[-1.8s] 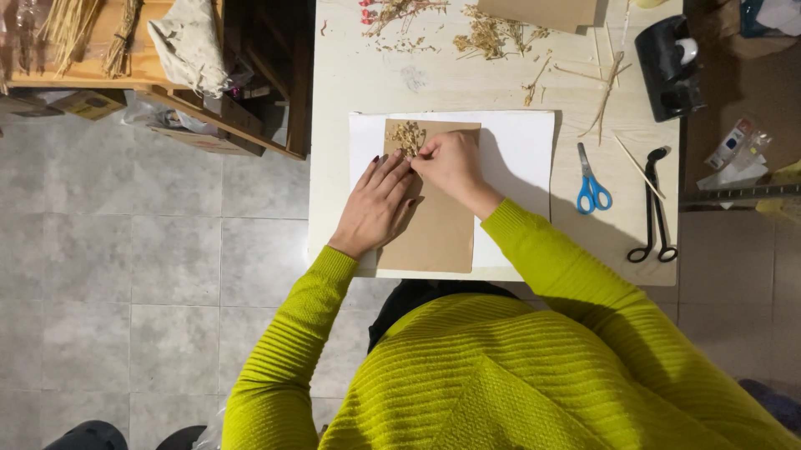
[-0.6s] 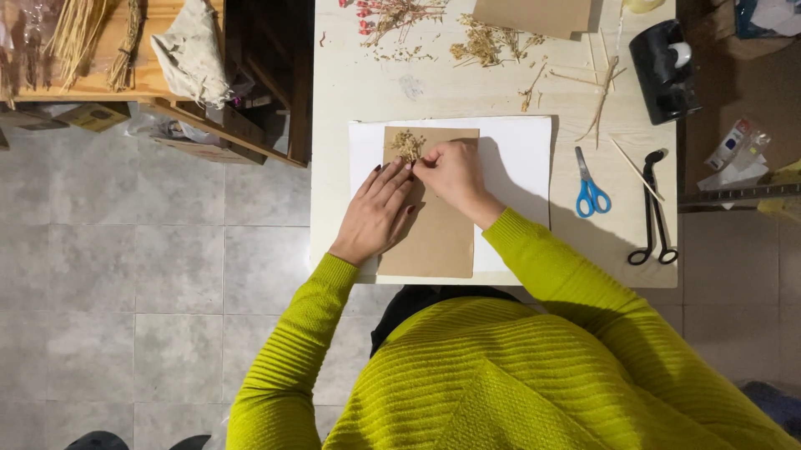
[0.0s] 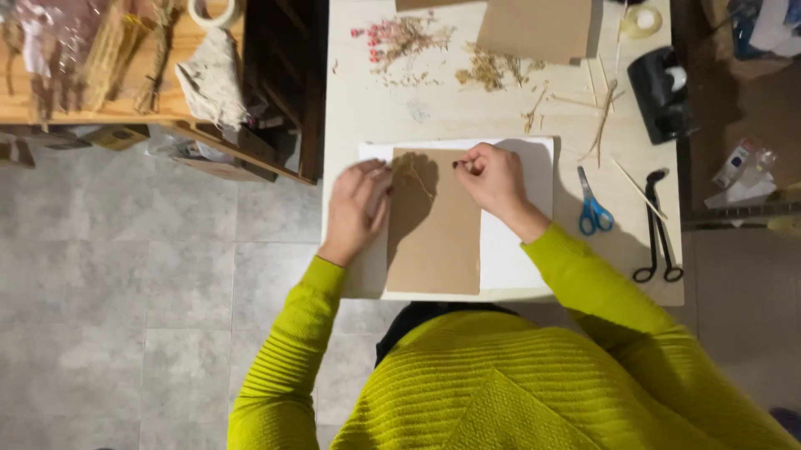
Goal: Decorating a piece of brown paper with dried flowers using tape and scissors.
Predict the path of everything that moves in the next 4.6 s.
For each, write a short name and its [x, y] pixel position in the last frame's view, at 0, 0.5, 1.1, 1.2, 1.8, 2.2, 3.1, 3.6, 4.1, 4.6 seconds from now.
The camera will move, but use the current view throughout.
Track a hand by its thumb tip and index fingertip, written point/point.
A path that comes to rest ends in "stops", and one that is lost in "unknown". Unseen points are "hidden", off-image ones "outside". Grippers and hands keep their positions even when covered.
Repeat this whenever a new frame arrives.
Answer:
thin stem with red buds: hidden hidden hidden hidden [392, 27] [377, 27] [388, 33] [393, 43] [394, 56] [404, 75]
tangled bunch of pink dried flowers: [403, 40] [412, 68] [421, 52] [421, 54] [415, 65] [413, 70] [423, 74] stops
left hand: [385, 192]/[388, 173] [361, 64]/[368, 55] [375, 48]/[376, 45] [380, 37]/[379, 35] [374, 25]/[373, 19] [348, 22]/[346, 16] [371, 31]/[367, 27] [367, 28]/[361, 23] [374, 55]/[378, 47] [399, 79]/[391, 65]
right hand: [458, 164]/[465, 164] [430, 48]/[441, 57] [461, 51]/[460, 48] [466, 50]/[467, 46] [435, 66]/[435, 59] [437, 65]/[437, 61] [445, 51]/[449, 47] [442, 41]/[439, 40] [450, 48]/[445, 47] [450, 79]/[456, 76]

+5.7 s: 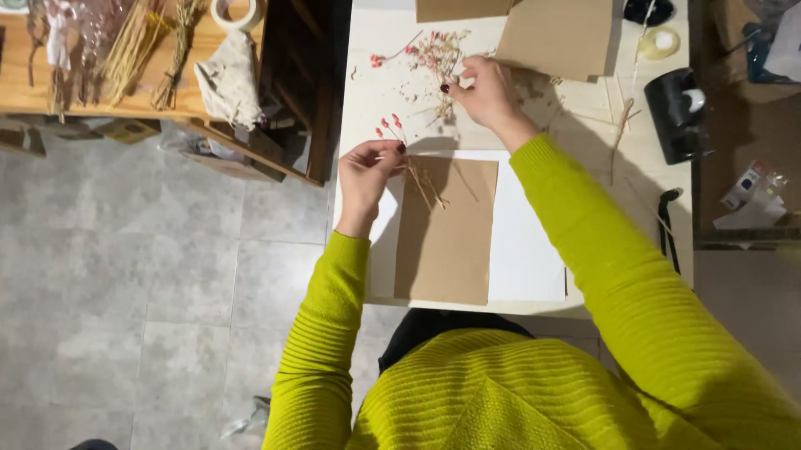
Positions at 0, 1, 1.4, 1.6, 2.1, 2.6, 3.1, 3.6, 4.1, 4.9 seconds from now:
thin stem with red buds: [400, 145] [431, 186] [432, 183] [431, 182] [430, 187] [430, 185] [435, 188] [439, 179] [443, 176] [464, 158]
left hand: [395, 150]/[397, 143] [415, 198]/[413, 199] [420, 201]/[414, 199] [425, 206]/[422, 199] [416, 188]/[407, 167] [417, 190]/[408, 174] [407, 192]/[396, 173] [431, 215]/[436, 205] [437, 198]/[436, 191] [450, 189]/[449, 176]
right hand: [452, 88]/[461, 71] [442, 198]/[442, 196] [438, 193]/[439, 193] [437, 193]/[440, 193] [434, 195]/[439, 197] [435, 193]/[443, 193] [457, 201]/[461, 190] [445, 186]/[446, 182] [453, 190]/[453, 184] [471, 173]/[471, 171]

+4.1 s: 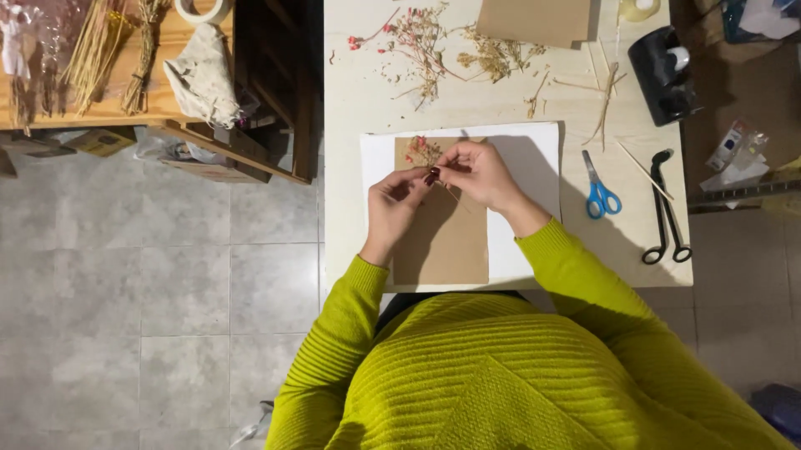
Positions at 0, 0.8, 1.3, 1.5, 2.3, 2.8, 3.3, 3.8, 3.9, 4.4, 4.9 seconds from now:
thin stem with red buds: [428, 160] [448, 140] [450, 130] [421, 117] [410, 125] [455, 125] [511, 122] [468, 154] [467, 155] [488, 154] [451, 156]
left hand: [424, 184]/[422, 176] [436, 172]/[434, 159] [439, 153]/[442, 138] [422, 144]/[426, 130] [411, 149]/[414, 143] [441, 153]/[441, 146] [411, 98]/[402, 95] [393, 199]/[392, 176] [398, 201]/[404, 188] [434, 156]/[431, 151] [388, 165]/[395, 139]
right hand: [440, 174]/[439, 168] [456, 154]/[456, 152] [456, 149]/[458, 151] [450, 175]/[455, 175] [436, 130]/[426, 121] [465, 119]/[460, 124] [518, 108]/[514, 110] [472, 168]/[468, 170] [473, 168]/[468, 169] [495, 164]/[489, 167] [459, 172]/[461, 173]

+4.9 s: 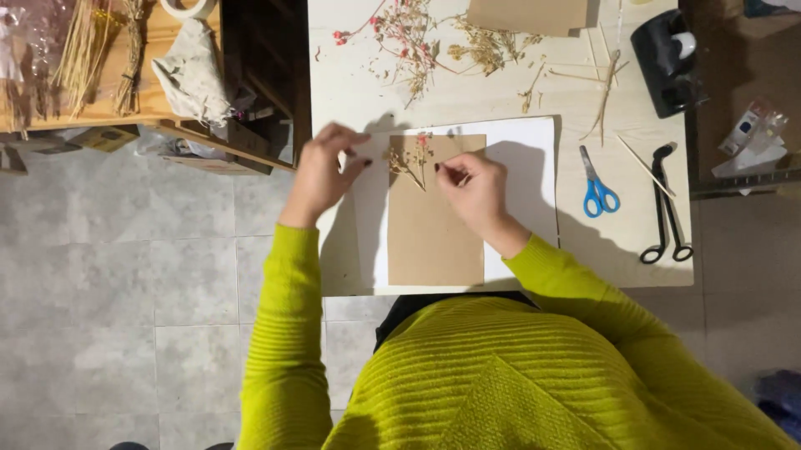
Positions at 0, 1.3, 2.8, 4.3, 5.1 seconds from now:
thin stem with red buds: [429, 154] [399, 168] hidden hidden hidden
blue-handled scissors: [596, 188] [585, 196] outside outside outside
left hand: [366, 166]/[370, 140] [369, 265]/[367, 249] [66, 176]/[69, 170] outside outside
right hand: [439, 170]/[442, 171] [583, 208]/[596, 203] [200, 6]/outside outside outside

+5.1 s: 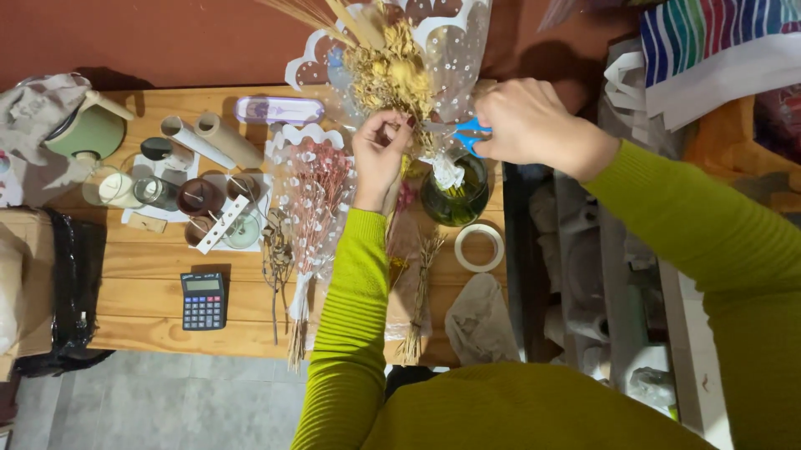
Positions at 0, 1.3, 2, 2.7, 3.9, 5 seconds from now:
blue-handled scissors: [464, 132] [430, 145] [455, 140] [466, 136] [459, 104] [466, 79]
yellow dried bouquet in dotted cellophane: [396, 77] [383, 74] [418, 65] [414, 67] [405, 80] [398, 78]
left hand: [408, 126]/[405, 118] [371, 123]/[366, 107] [413, 114]/[406, 98] [410, 112]/[404, 110] [398, 121]/[383, 116] [388, 134]/[371, 128]
right hand: [484, 146]/[496, 126] [449, 160]/[459, 141] [472, 158]/[484, 142] [487, 154]/[500, 135] [447, 125]/[433, 106] [465, 92]/[437, 98]

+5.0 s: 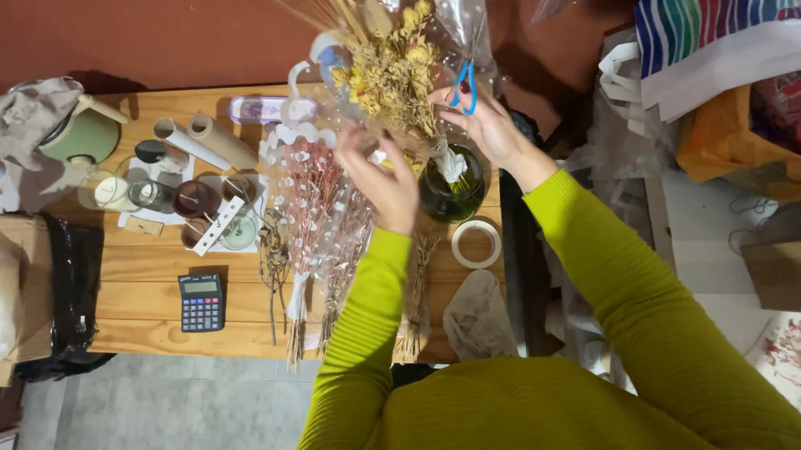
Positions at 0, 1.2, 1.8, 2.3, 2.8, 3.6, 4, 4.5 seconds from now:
blue-handled scissors: [467, 75] [447, 130] [449, 136] [490, 226] [514, 383] outside outside outside
yellow dried flower: hidden [410, 75] [403, 76] [429, 159] [491, 275] [746, 405] outside outside
yellow dried bouquet in dotted cellophane: [396, 77] [381, 66] [375, 61] [378, 57] [378, 57] hidden hidden hidden
left hand: [387, 135]/[369, 130] [409, 104]/[409, 99] [403, 105]/[405, 100] [418, 172]/[416, 167] [486, 290]/[488, 288] [732, 431]/[734, 426] outside outside
right hand: [466, 89]/[437, 96] [463, 144]/[481, 121] [469, 155]/[492, 137] [498, 245]/[505, 240] [515, 403]/[521, 400] outside outside outside

